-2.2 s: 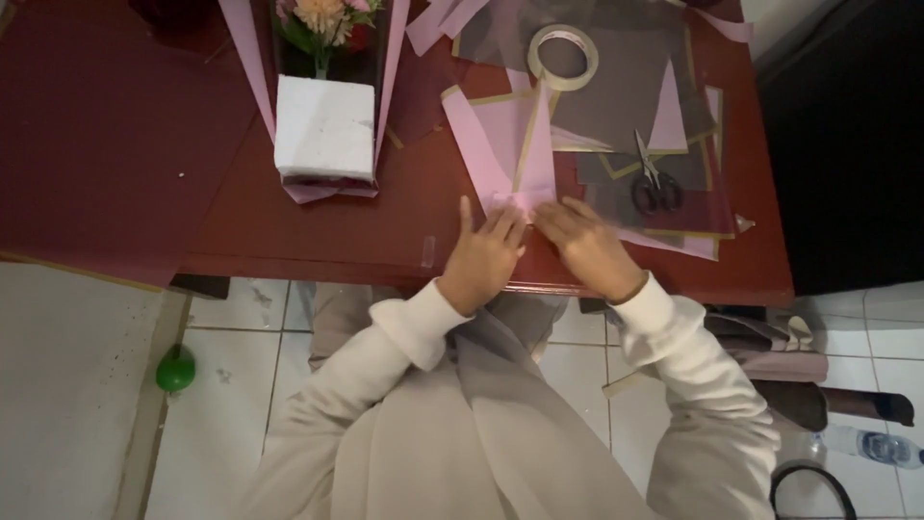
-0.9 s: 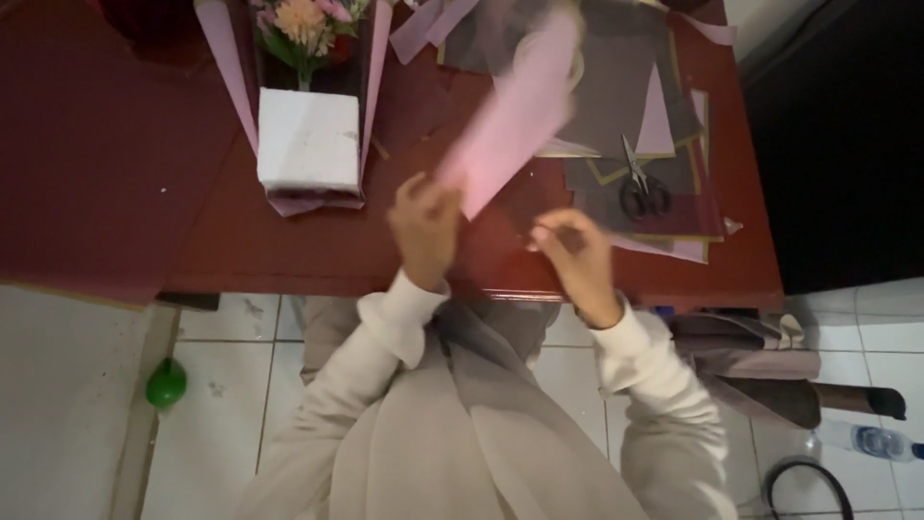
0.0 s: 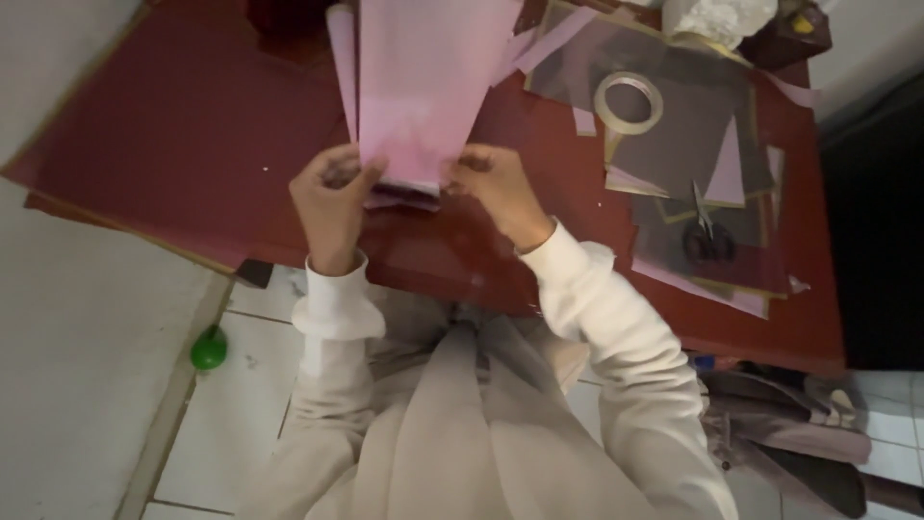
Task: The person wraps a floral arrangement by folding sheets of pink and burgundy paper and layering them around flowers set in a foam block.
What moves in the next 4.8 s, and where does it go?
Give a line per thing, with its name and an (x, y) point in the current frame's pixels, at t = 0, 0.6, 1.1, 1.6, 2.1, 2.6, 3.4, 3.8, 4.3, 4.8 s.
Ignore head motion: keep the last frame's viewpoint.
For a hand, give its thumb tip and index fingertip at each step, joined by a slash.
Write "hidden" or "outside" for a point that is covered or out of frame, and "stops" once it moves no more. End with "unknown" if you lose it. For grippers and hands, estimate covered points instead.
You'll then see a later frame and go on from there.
pink gold-edged wrapping sheet: (422, 87) (415, 97) (415, 102) (407, 118) (406, 115) (409, 111) stops
left hand: (384, 161)/(363, 147) (367, 171)/(358, 168) (367, 174)/(369, 161) (366, 182)/(363, 167) (368, 174)/(363, 157) (384, 175)/(364, 160) (386, 149)/(372, 148) (403, 172)/(376, 133) (397, 176)/(386, 120) (399, 180)/(387, 126)
right hand: (440, 167)/(441, 156) (434, 178)/(456, 156) (432, 189)/(421, 175) (434, 184)/(424, 169) (430, 189)/(425, 163) (431, 188)/(430, 162) (433, 175)/(436, 161) stops

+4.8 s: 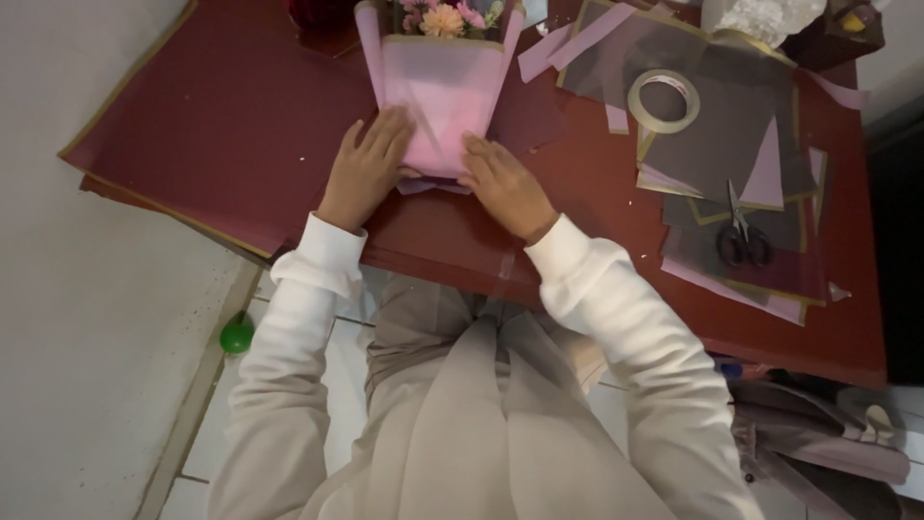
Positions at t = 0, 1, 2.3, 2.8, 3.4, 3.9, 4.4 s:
left hand: (423, 178)/(412, 124) (416, 176)/(412, 122) (408, 160)/(409, 117) (403, 143)/(406, 120) (413, 160)/(408, 119) (406, 148)/(406, 132) (403, 152)/(401, 140)
right hand: (455, 178)/(465, 156) (455, 153)/(469, 117) (460, 166)/(462, 128) (459, 161)/(460, 125) (453, 170)/(462, 128) stops

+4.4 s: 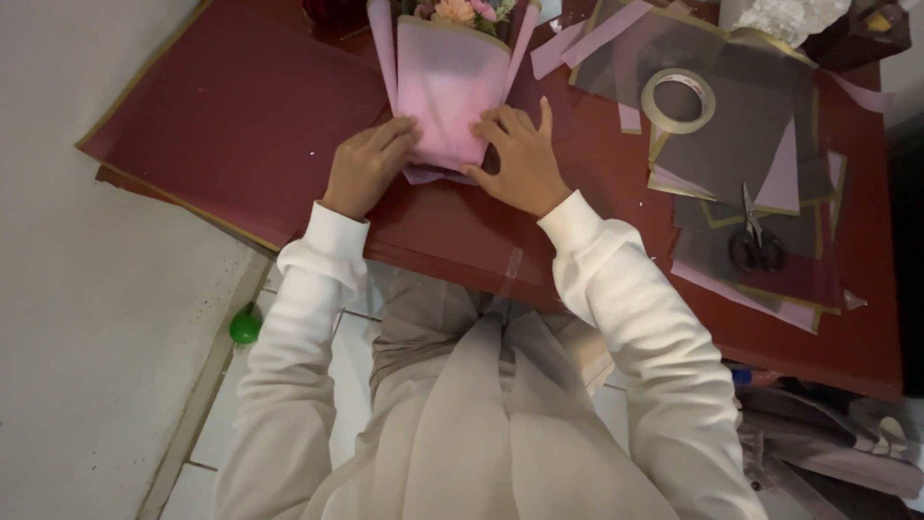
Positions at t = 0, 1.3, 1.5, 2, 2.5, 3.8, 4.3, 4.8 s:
pink gold-edged wrapping sheet: (449, 95) (449, 95) (459, 86) (558, 154) (584, 165) (590, 129) (543, 121) (436, 138)
flower bouquet in foam block: (453, 14) (455, 11) outside (601, 53) (664, 81) (628, 33) (564, 9) (426, 38)
left hand: (415, 151)/(414, 138) (425, 121)/(405, 117) (429, 111)/(412, 102) (508, 173)/(492, 102) (511, 164)/(509, 109) (523, 136)/(518, 107) (503, 124)/(475, 103) (397, 138)/(370, 128)
right hand: (464, 174)/(476, 131) (466, 128)/(488, 125) (477, 121)/(487, 120) (574, 174)/(639, 122) (587, 200)/(659, 152) (633, 174)/(654, 143) (586, 137)/(595, 124) (466, 155)/(485, 134)

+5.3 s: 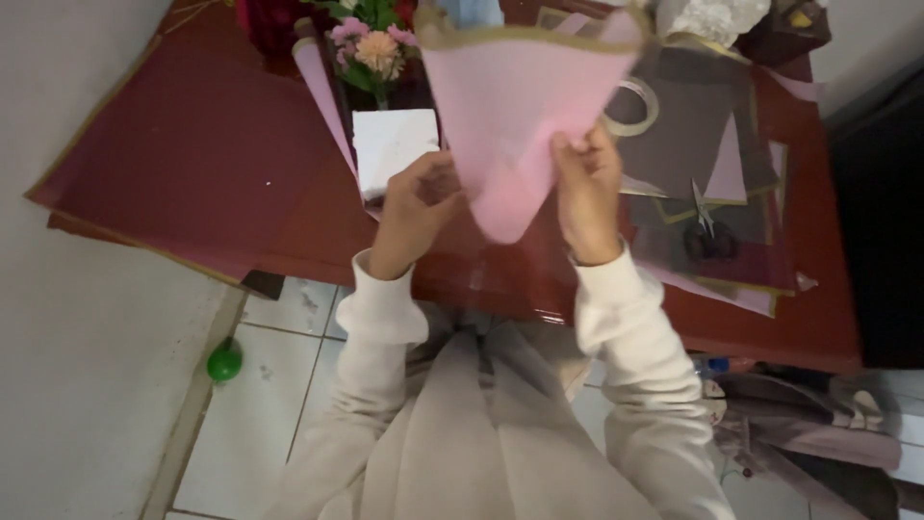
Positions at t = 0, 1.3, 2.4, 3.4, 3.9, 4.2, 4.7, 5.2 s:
pink gold-edged wrapping sheet: (520, 123) (593, 132) (606, 108) (676, 86) (609, 118) (558, 84) (588, 89) (583, 91)
left hand: (482, 198)/(475, 158) (546, 136)/(569, 125) (593, 202)/(600, 156) (516, 114)/(510, 94) (588, 127)/(570, 104) (538, 108)/(534, 85) (530, 111)/(539, 93) (500, 95)/(572, 90)
right hand: (556, 128)/(564, 107) (624, 156)/(644, 128) (667, 121)/(657, 141) (733, 114)/(722, 108) (667, 116)/(653, 119) (660, 132)/(621, 111) (635, 134)/(648, 108) (631, 139)/(647, 105)

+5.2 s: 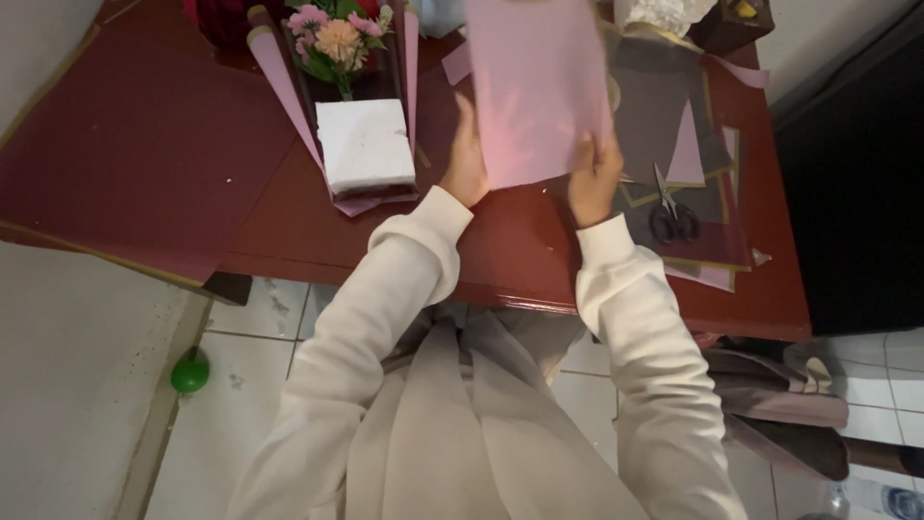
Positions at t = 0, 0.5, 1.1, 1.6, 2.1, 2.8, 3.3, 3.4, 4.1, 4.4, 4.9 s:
pink gold-edged wrapping sheet: (539, 87) (525, 87) (503, 105) (486, 89) (625, 99) (648, 112) (628, 121) stops
black-handled scissors: (670, 212) (670, 212) (670, 212) (670, 212) (670, 212) (670, 212) (659, 117) (655, 87) (624, 102) stops
small burgundy paper sheet: (716, 243) (716, 243) (716, 243) (716, 243) (716, 243) (744, 218) (683, 201) (693, 196) (750, 154) (720, 185) (723, 173)
gray gold-edged paper sheets: (705, 202) (705, 202) (705, 202) (705, 202) (705, 202) (705, 202) (715, 131) (714, 130) (703, 139) (707, 147) (706, 132)
left hand: (456, 92)/(528, 85) (518, 134)/(509, 113) (509, 157)/(480, 93) (504, 144)/(485, 97) (515, 148)/(531, 99) (631, 211)/(640, 187) (618, 147)/(614, 163) (621, 146)/(615, 164) (650, 280)/(656, 226) (649, 218)/(637, 210) (649, 205)/(677, 165)
right hand: (587, 134)/(601, 99) (570, 137)/(580, 100) (535, 166)/(535, 125) (537, 172)/(510, 138) (642, 163)/(714, 119) (719, 244)/(755, 243) (726, 254)/(743, 259) (742, 232)/(756, 235) (793, 157)/(807, 138) (766, 181)/(765, 175) (755, 170)/(738, 191)

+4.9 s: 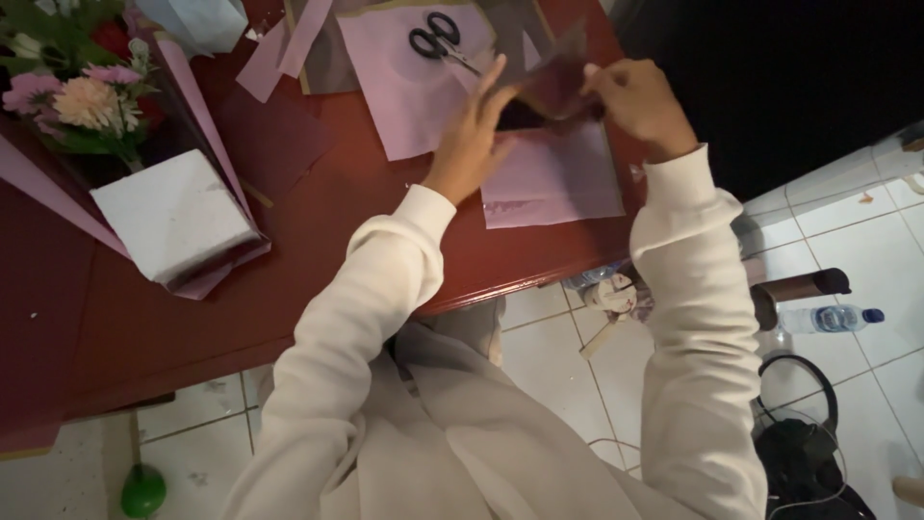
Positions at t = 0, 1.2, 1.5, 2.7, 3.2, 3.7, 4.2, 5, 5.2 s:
pink gold-edged wrapping sheet: (552, 176) (543, 135) (557, 103) hidden (646, 116) (409, 196) (418, 206) (352, 237) (395, 189)
small burgundy paper sheet: (556, 84) (506, 62) (515, 56) (561, 172) (561, 172) (561, 172) (561, 172) (561, 172) hidden
gray gold-edged paper sheets: (513, 51) (524, 16) (538, 30) (563, 126) stops
left hand: (509, 137)/(514, 89) (471, 96)/(461, 94) (484, 104)/(477, 92) (570, 176)/(562, 139) (533, 184)/(536, 175) (284, 226)/(314, 195) (414, 272)/(381, 221) (292, 178)/(262, 135) (239, 241)/(241, 255)
right hand: (587, 69)/(582, 94) (605, 165)/(601, 170) (644, 101)/(639, 110) unknown

